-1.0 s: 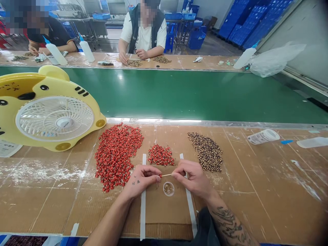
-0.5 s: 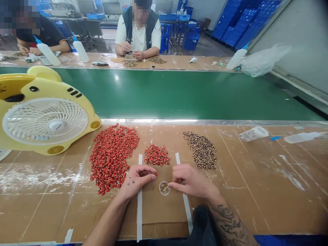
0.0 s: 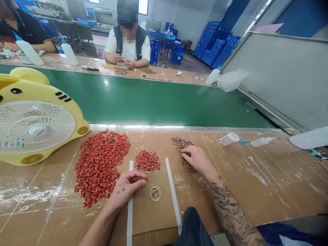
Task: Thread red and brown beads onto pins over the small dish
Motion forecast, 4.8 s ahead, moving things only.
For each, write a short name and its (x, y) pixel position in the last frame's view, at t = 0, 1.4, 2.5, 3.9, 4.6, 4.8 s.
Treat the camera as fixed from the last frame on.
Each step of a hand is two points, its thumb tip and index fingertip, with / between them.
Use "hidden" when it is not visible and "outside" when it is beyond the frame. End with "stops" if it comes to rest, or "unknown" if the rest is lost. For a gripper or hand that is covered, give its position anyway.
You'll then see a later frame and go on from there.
left hand: (147, 181)/(146, 179) (145, 179)/(148, 178) (143, 180)/(146, 182) (119, 173)/(120, 176) (125, 178)/(129, 180) (128, 179)/(133, 178)
right hand: (184, 153)/(181, 154) (150, 177)/(149, 179) (148, 179)/(146, 182) (159, 191)/(159, 190) stops

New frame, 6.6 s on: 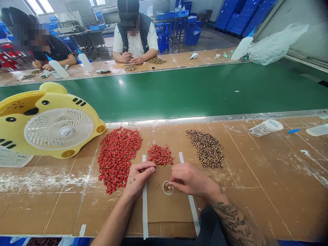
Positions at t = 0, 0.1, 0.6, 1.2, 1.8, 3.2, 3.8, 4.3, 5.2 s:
thin wooden toothpick: (169, 184) (169, 187) (170, 188) (166, 174) (170, 185) (168, 187) stops
red bead: (155, 167) (155, 167) (155, 172) (158, 175) (158, 172) (156, 172) (152, 172) stops
brown metallic bead: hidden hidden hidden hidden hidden (195, 150) (156, 169) (152, 172) (154, 173)
left hand: (155, 169)/(155, 166) (155, 169)/(155, 165) (155, 173)/(156, 169) (158, 176)/(159, 174) (156, 174)/(158, 172) (156, 174)/(158, 171) (152, 174)/(153, 172) stops
right hand: (171, 183)/(175, 186) (171, 184)/(175, 187) (173, 185)/(178, 189) (171, 173)/(173, 177) (170, 180)/(180, 185) (199, 150)/(197, 152) (156, 171)/(155, 169) (153, 173)/(150, 174) (153, 174)/(153, 174)

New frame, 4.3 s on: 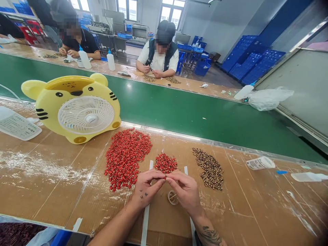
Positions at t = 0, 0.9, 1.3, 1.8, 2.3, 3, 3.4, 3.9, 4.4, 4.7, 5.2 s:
red bead: hidden hidden hidden hidden hidden hidden hidden (159, 164) (167, 176) stops
left hand: (165, 180)/(167, 179) (165, 180)/(169, 179) (166, 183)/(169, 183) (166, 184)/(168, 185) (159, 170)/(162, 170) (145, 155)/(148, 155) (146, 160)/(147, 163) (157, 164)/(160, 166) (166, 177)/(168, 175) stops
right hand: (168, 178)/(165, 178) (167, 179)/(165, 180) (169, 182)/(167, 184) (167, 183)/(167, 187) (186, 171)/(182, 171) (188, 184)/(183, 185) (181, 192)/(179, 194) (179, 193)/(178, 195) (177, 199)/(176, 200) (178, 197)/(180, 202) (178, 196)/(179, 202)

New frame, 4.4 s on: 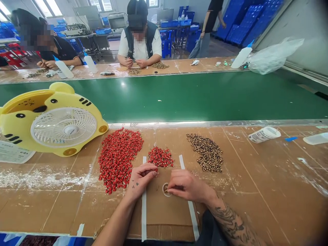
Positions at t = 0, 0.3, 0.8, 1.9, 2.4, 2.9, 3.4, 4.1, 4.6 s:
thin wooden toothpick: (168, 190) (168, 191) (168, 191) (169, 173) (169, 190) stops
brown metallic bead: hidden hidden hidden hidden hidden hidden hidden (188, 156) (173, 169)
left hand: (156, 172)/(157, 169) (156, 173)/(157, 169) (157, 173)/(158, 170) (161, 176)/(163, 175) (160, 176)/(162, 174) (159, 174)/(161, 174) stops
right hand: (168, 191)/(169, 192) (169, 190)/(173, 193) (169, 188)/(173, 194) (173, 171)/(176, 178) (168, 184)/(182, 190) (200, 159)/(196, 160) (198, 157)/(196, 160) (193, 155)/(190, 158) (173, 170)/(174, 170)

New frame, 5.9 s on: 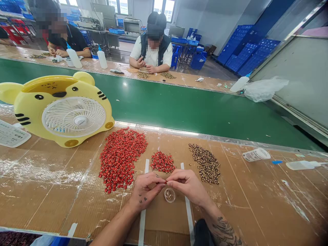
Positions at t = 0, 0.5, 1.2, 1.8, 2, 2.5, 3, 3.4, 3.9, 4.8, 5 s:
thin wooden toothpick: (170, 195) (170, 195) (170, 195) (170, 195) (170, 195) (171, 197) (169, 192) (170, 197) (172, 179) (170, 192) (170, 195)
left hand: (164, 185)/(167, 184) (163, 181)/(164, 183) (147, 162)/(153, 159) (139, 160)/(139, 163) (143, 162)/(144, 165) (162, 176)/(164, 176) (161, 178)/(162, 176) (161, 178)/(161, 175) (164, 179)/(163, 177) (162, 178)/(161, 176) (161, 177)/(161, 175)
right hand: (167, 182)/(165, 184) (165, 180)/(162, 183) (177, 175)/(173, 175) (171, 189)/(171, 190) (170, 191)/(169, 187) (176, 197)/(177, 200) (171, 190)/(174, 195) (173, 194)/(178, 199) (181, 178)/(179, 183) (173, 184)/(184, 190) (194, 163)/(191, 165)

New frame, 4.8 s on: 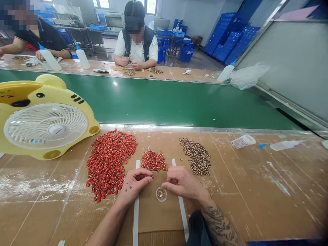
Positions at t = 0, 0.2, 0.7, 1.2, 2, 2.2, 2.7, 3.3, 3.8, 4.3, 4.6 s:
red bead: (152, 177) (152, 175) (151, 174) (151, 174) (151, 177) (151, 178) (149, 170) hidden hidden hidden hidden
brown metallic bead: hidden hidden (176, 161) (153, 174) (153, 177) (153, 178) hidden hidden hidden hidden hidden
left hand: (152, 178)/(152, 176) (151, 177)/(151, 175) (151, 176)/(151, 174) (149, 176)/(153, 175) (150, 179)/(153, 178) (151, 180)/(152, 179) (147, 172)/(151, 172) (160, 164)/(163, 163) (122, 175)/(126, 174) (125, 176)/(128, 181) (123, 178)/(123, 185)
right hand: (163, 183)/(174, 187) (184, 158)/(182, 160) (178, 161)/(176, 162) (155, 173)/(153, 175) (153, 179)/(151, 180) (153, 179)/(153, 181) (169, 163)/(166, 163) (175, 164)/(172, 167) (162, 188)/(160, 185) (163, 194)/(163, 197) (164, 195)/(166, 199)

